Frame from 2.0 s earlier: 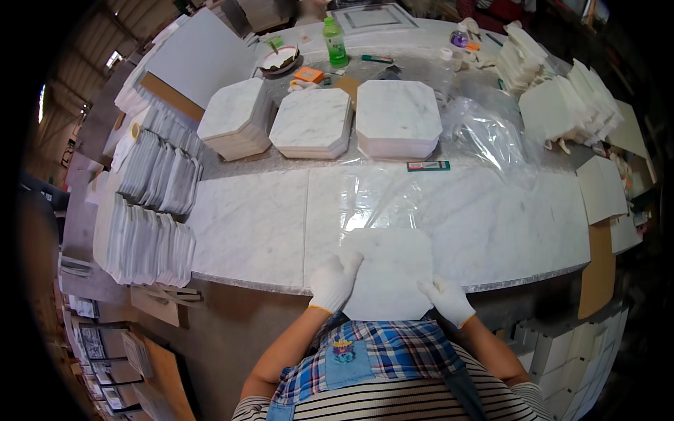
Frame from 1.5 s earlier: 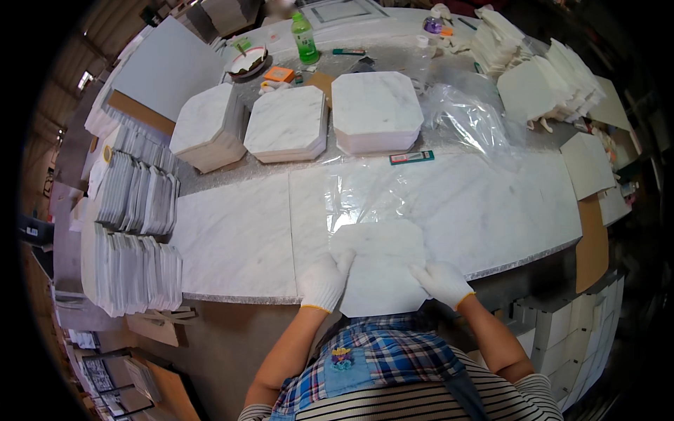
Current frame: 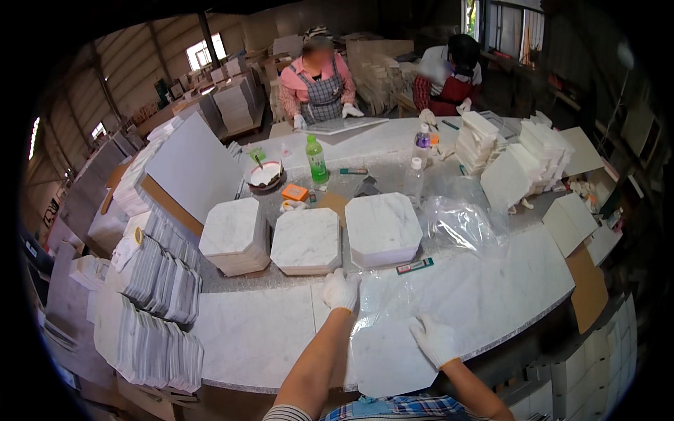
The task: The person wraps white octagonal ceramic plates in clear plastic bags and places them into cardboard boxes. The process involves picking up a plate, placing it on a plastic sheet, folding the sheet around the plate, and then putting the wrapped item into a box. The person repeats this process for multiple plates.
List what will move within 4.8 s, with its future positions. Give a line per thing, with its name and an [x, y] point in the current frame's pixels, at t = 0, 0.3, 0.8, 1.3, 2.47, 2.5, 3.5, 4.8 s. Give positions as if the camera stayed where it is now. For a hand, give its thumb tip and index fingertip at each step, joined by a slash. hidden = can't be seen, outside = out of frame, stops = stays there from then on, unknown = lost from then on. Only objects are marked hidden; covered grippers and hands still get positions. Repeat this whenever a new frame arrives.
clear plastic bag: [383, 300] [384, 301] [384, 301] [384, 301] [379, 299] [378, 300] [397, 297] [390, 350]
small green and red blade case: [415, 265] [415, 265] [415, 265] [415, 265] [408, 264] [407, 267] [439, 262] [442, 261]
left hand: [357, 277]/[343, 274] [350, 290]/[338, 284] [382, 343]/[371, 332] [398, 360]/[389, 357] [351, 278]/[349, 279] [348, 281]/[346, 282] [367, 282]/[365, 282] [377, 394]/[382, 384]
right hand: [416, 328]/[419, 317] [443, 346]/[448, 337] [459, 364]/[468, 355] [479, 351]/[481, 344] [403, 277]/[410, 263] [403, 278]/[409, 265] [440, 271]/[439, 257] [427, 368]/[424, 365]

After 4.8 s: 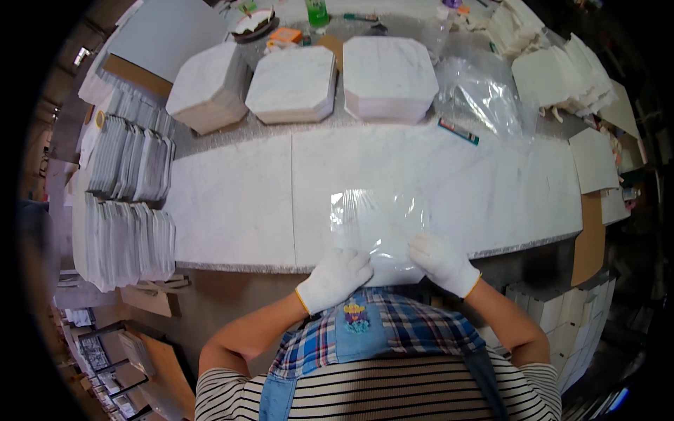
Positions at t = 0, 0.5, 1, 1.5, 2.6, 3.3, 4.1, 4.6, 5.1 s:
white octagonal marble plate: [381, 241] [385, 241] [379, 199] [377, 191] hidden [372, 192] [372, 196] [385, 201] [366, 195]
clear plastic bag: [380, 228] [382, 234] [379, 200] [379, 205] [375, 213] [372, 211] [365, 187] [375, 179] [370, 177]
left hand: [358, 282]/[365, 270] [355, 292]/[365, 276] [352, 241]/[358, 229] [397, 199]/[399, 176] unknown
right hand: [420, 261]/[417, 256] [420, 285]/[417, 275] [412, 237]/[408, 226] [410, 225]/[406, 212] [415, 277]/[410, 273] [402, 282]/[401, 273] [401, 166]/[404, 163] [403, 148]/[408, 146] [387, 143]/[384, 139]

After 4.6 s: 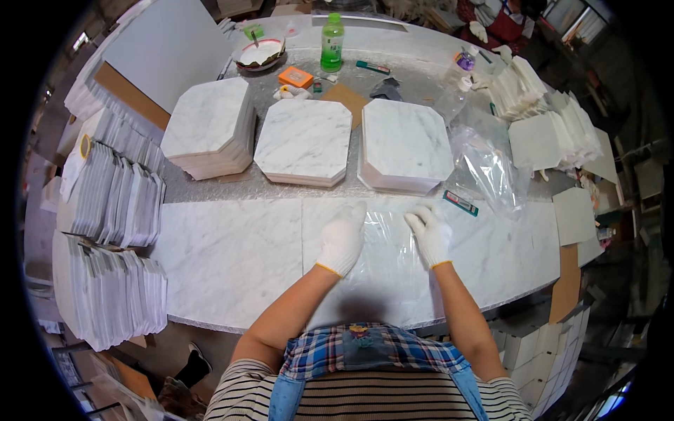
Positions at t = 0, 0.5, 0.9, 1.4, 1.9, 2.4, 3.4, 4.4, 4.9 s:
white octagonal marble plate: [388, 265] [373, 261] [367, 280] [372, 303] [380, 324] [399, 310] [443, 298] [557, 291] [570, 262]
clear plastic bag: [388, 253] [375, 246] [373, 270] [379, 297] [382, 324] [399, 310] [443, 298] [557, 291] [570, 262]
left hand: [358, 221]/[359, 208] [378, 313]/[392, 276] [358, 310]/[377, 294] [361, 321]/[377, 318] [348, 360]/[389, 352] [392, 335]/[414, 317] [437, 275]/[445, 251] [533, 279]/[529, 278] [554, 259]/[551, 256]
right hand: [410, 217]/[413, 213] [391, 207]/[387, 202] [403, 240]/[399, 236] [416, 285]/[412, 282] [412, 308]/[408, 304] [406, 302]/[406, 295] [435, 322]/[427, 320] [562, 317]/[558, 315] [574, 282]/[571, 281]

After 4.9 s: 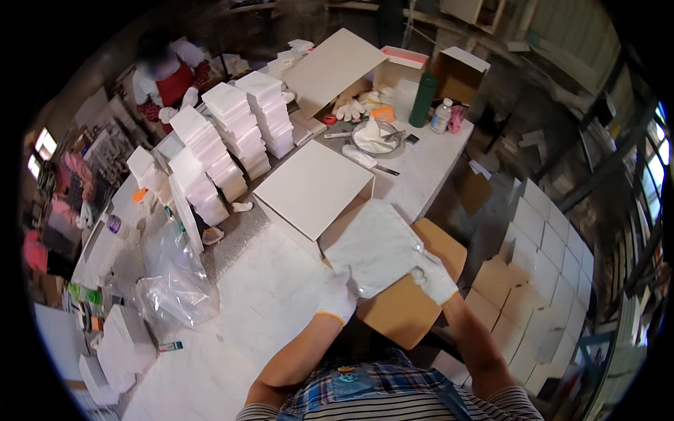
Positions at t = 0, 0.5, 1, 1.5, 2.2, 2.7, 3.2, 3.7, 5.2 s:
white octagonal marble plate: [374, 247] [344, 238] [334, 234] [310, 233] [319, 221] [301, 219] [292, 231] hidden hidden
clear plastic bag: [374, 247] [344, 240] [334, 236] [310, 233] [319, 221] [301, 219] [292, 231] hidden hidden
white cardboard box with open brown flap: [315, 195] [315, 195] [315, 195] [315, 195] [309, 194] [301, 190] [301, 190] [343, 166] hidden
left hand: [348, 268]/[347, 263] [319, 265]/[324, 261] [337, 270]/[340, 269] [331, 269]/[336, 273] [344, 268]/[343, 269] [326, 263]/[318, 266] [307, 278]/[294, 280] [433, 220]/[428, 221] [486, 170]/[483, 172]
right hand: [414, 256]/[410, 257] [377, 231]/[377, 237] [368, 228]/[367, 235] [333, 209]/[331, 213] [407, 228]/[418, 217] [387, 276]/[391, 278] [375, 321]/[378, 320] [458, 242]/[457, 244] [522, 201]/[528, 203]

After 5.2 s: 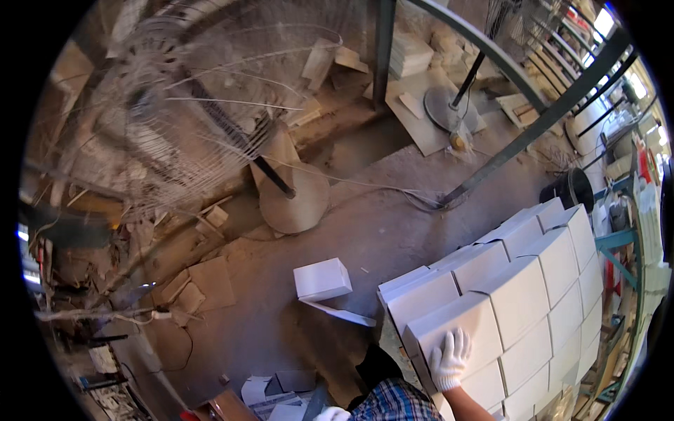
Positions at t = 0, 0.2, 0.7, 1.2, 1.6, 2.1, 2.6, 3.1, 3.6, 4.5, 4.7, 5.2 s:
white cardboard box with open flap: [322, 281] [322, 281] [322, 281] [323, 277] [317, 277] [315, 283] [314, 286] [310, 319] [314, 281] hidden hidden outside
left hand: [349, 415]/[347, 414] [352, 398]/[352, 398] [341, 285]/[328, 269] [332, 290]/[335, 275] [327, 284]/[330, 261] [318, 294]/[301, 277] [307, 281]/[297, 276] [305, 329]/[293, 319] [341, 355]/[336, 338] unknown
right hand: [436, 352]/[450, 335] [439, 361]/[453, 344] [439, 369]/[455, 350] [426, 366]/[440, 348] [431, 373]/[439, 361] [427, 360]/[432, 342] [329, 282]/[331, 289] [327, 312]/[329, 313] [387, 279]/[349, 269] unknown

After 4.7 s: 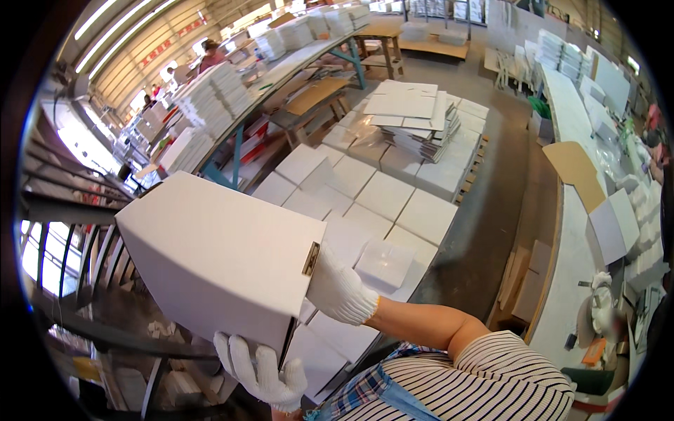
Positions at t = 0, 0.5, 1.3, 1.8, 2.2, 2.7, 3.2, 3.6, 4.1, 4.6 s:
white cardboard box with open flap: [219, 258] [327, 173] [396, 169] [382, 189] [394, 175] [393, 81] [412, 91] [414, 97] hidden hidden
left hand: [291, 354]/[265, 337] [375, 231]/[353, 216] [403, 212]/[390, 198] [382, 212]/[386, 215] [395, 196]/[400, 198] [389, 96]/[393, 97] [406, 109]/[402, 105] [400, 87]/[384, 90] [526, 124]/[524, 114] [534, 129]/[537, 126]
right hand: [311, 243]/[290, 241] [381, 158]/[370, 158] [472, 263]/[469, 267] [501, 235]/[496, 239] [507, 215]/[503, 218] [504, 189]/[500, 195] [520, 168]/[516, 174] [534, 142]/[528, 147] [555, 143]/[552, 148] [564, 130]/[565, 138]

